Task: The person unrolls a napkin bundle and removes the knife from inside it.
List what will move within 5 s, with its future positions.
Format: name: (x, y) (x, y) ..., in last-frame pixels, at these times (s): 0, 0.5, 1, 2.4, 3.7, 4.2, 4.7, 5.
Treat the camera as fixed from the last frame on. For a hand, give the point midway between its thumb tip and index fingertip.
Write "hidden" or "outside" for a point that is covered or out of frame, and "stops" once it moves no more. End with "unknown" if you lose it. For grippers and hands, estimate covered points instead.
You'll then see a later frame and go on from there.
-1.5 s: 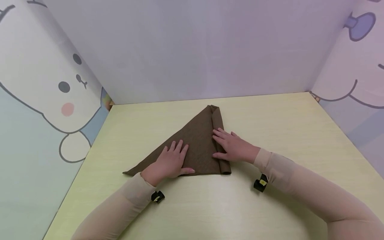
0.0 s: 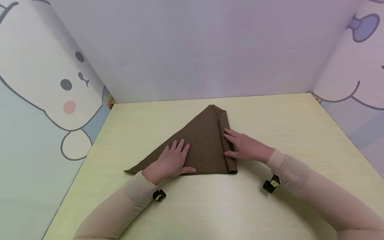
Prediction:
brown cloth napkin: (198, 145) (198, 145) (196, 145) (192, 146) (188, 148) stops
right hand: (226, 144) (226, 145) (221, 152) stops

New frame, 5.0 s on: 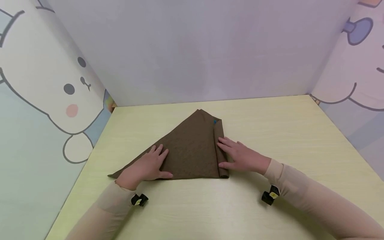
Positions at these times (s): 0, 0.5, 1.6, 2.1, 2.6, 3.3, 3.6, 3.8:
iridescent blue knife: (215, 123) hidden (218, 123) (219, 124) (221, 124) (221, 125) stops
left hand: (170, 163) (203, 162) unknown

